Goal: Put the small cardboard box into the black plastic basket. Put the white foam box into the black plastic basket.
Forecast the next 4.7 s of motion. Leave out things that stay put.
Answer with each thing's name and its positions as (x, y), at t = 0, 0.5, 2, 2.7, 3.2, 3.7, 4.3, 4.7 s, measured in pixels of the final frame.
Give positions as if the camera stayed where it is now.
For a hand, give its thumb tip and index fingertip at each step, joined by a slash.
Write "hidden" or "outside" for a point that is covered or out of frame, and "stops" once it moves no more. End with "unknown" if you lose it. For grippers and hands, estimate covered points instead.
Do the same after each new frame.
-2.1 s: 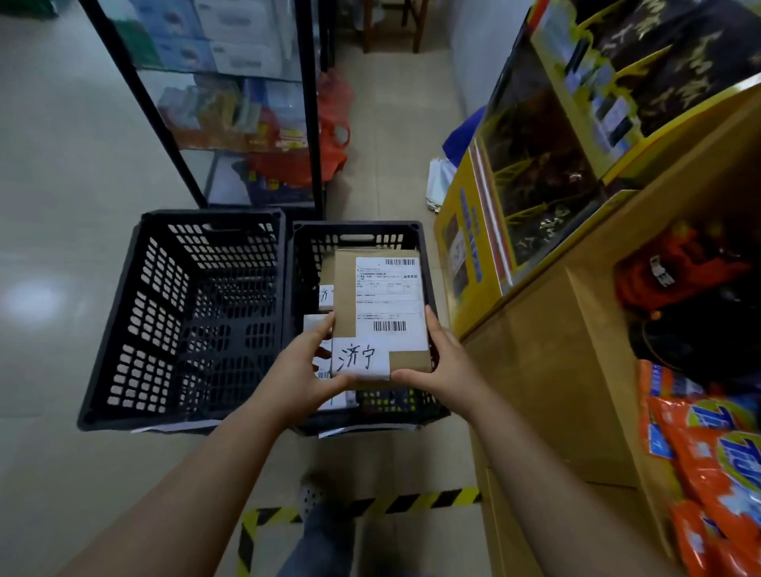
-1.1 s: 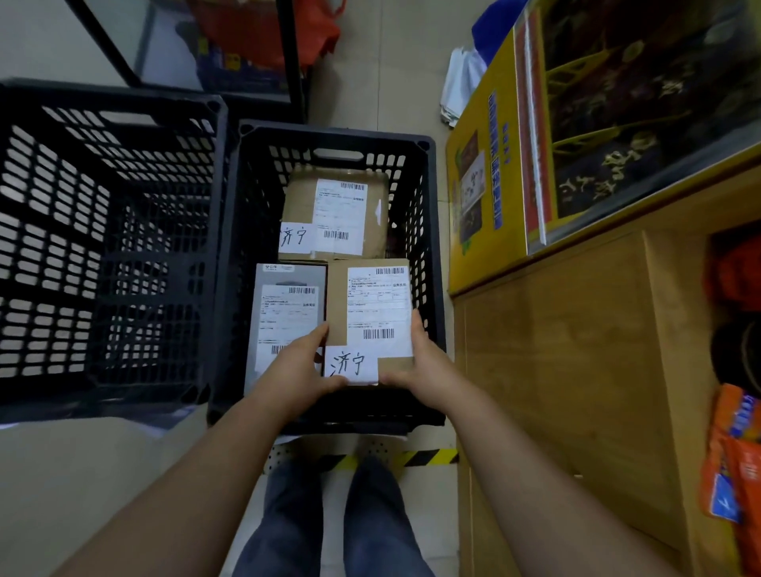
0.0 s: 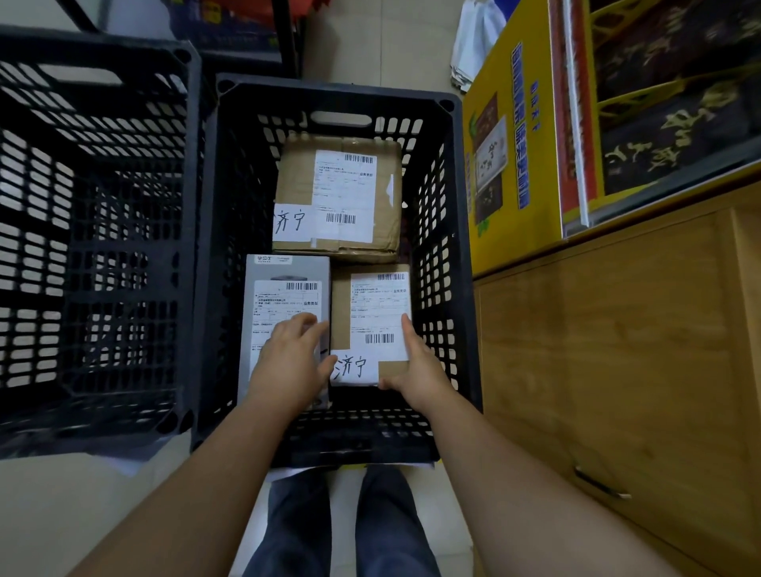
left hand: (333, 350)/(322, 317) (329, 342)/(321, 318) (329, 341)/(322, 315) (285, 438)/(270, 258) unknown
right hand: (383, 385)/(406, 315) (383, 381)/(402, 316) (361, 350)/(375, 303) (410, 431)/(469, 262) unknown

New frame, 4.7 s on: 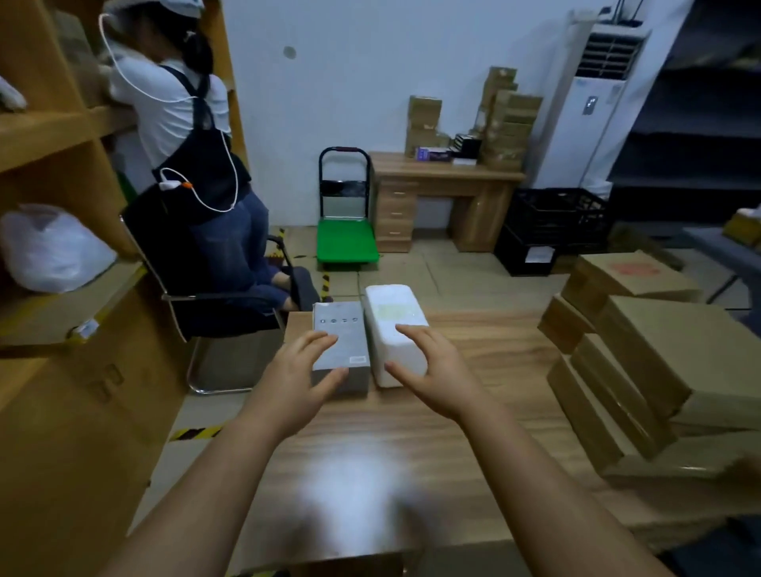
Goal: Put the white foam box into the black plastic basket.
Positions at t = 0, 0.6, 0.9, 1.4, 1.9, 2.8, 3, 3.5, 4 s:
white foam box: (396, 331) (396, 331) (400, 325) (428, 325) (413, 332) (421, 325) (421, 326) (421, 325) (429, 283)
left hand: (343, 369)/(334, 335) (394, 343)/(386, 319) (400, 342)/(390, 324) (426, 351)/(412, 329) (405, 351)/(397, 331) (421, 350)/(403, 326) (420, 352)/(403, 324) (415, 361)/(406, 321) (418, 325)/(401, 292)
right hand: (389, 362)/(398, 326) (415, 341)/(415, 315) (417, 351)/(410, 328) (454, 346)/(454, 319) (433, 362)/(435, 334) (443, 339)/(447, 310) (442, 353)/(449, 312) (433, 355)/(442, 319) (446, 326)/(460, 281)

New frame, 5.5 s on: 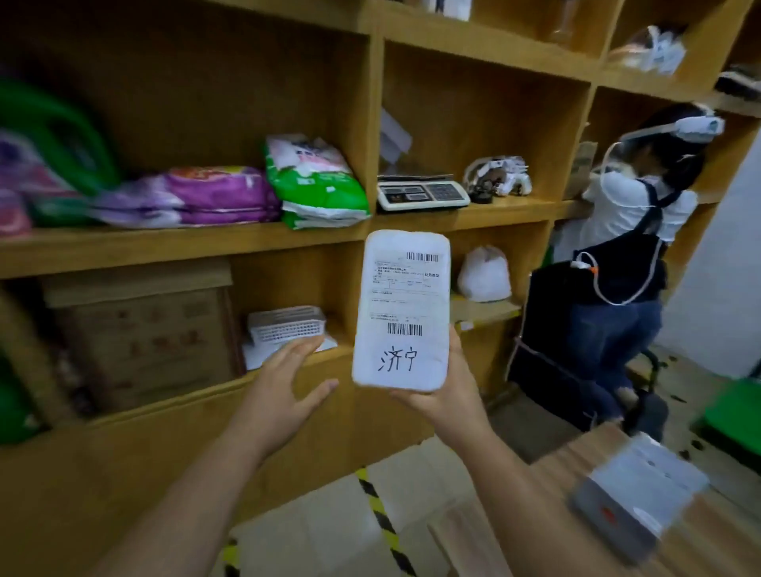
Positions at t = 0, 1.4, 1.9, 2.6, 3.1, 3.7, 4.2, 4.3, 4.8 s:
white foam box: (403, 310) hidden hidden hidden hidden outside outside outside outside

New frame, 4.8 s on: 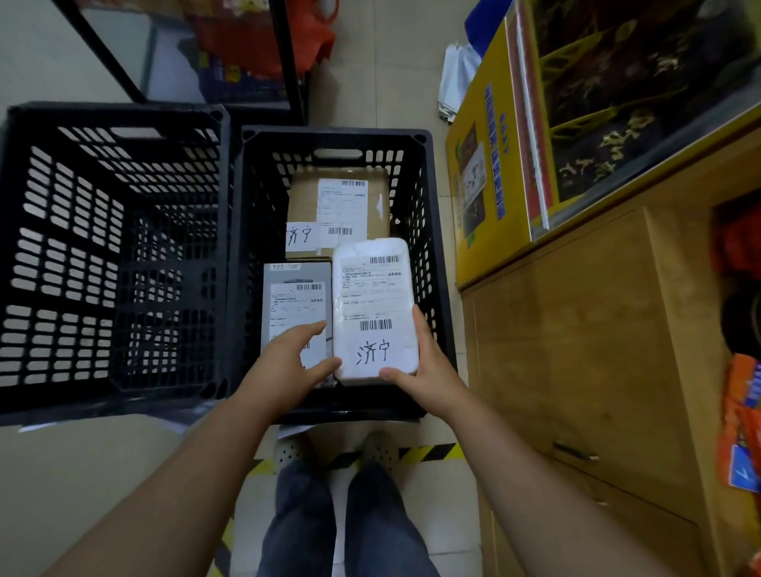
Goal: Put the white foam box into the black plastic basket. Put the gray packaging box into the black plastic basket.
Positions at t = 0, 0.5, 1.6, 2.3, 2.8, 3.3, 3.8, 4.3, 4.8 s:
left hand: (337, 357)/(322, 316) (336, 366)/(333, 332) (310, 332)/(303, 308) (301, 334)/(293, 301) (340, 274)/(352, 155) unknown
right hand: (379, 372)/(411, 301) (373, 373)/(397, 312) (359, 337)/(381, 291) (358, 326)/(383, 276) (463, 286)/(522, 187) unknown

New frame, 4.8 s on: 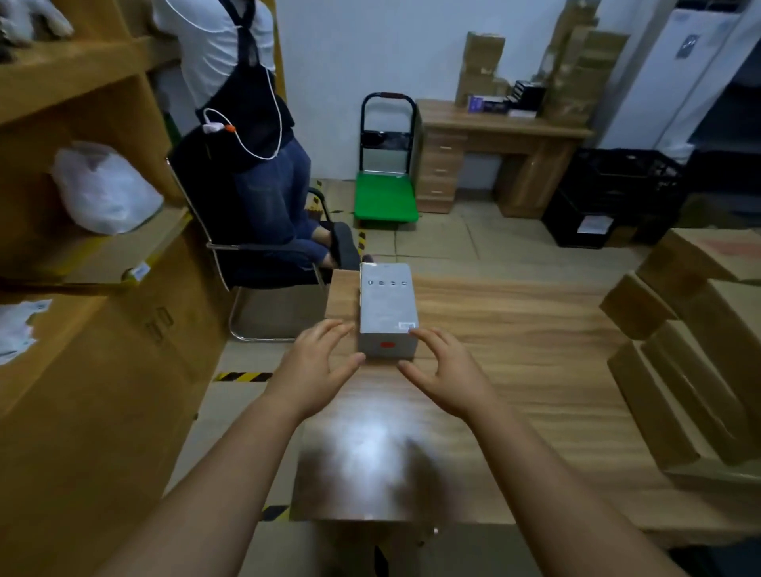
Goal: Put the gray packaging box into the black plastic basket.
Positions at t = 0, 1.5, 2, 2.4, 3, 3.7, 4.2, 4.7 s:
gray packaging box: (388, 308) (443, 294) (459, 306) (465, 308) (474, 288) (535, 146) (507, 155) (291, 103)
left hand: (360, 351)/(350, 320) (435, 324)/(431, 294) (449, 340)/(438, 314) (455, 341)/(438, 311) (463, 332)/(451, 295) (509, 232)/(494, 162) (473, 260)/(455, 181) (306, 249)/(236, 149)
right hand: (400, 363)/(410, 330) (457, 314)/(458, 295) (479, 328)/(484, 310) (484, 332)/(491, 310) (488, 337)/(494, 292) (540, 236)/(582, 162) (511, 263)/(562, 174) (351, 236)/(356, 123)

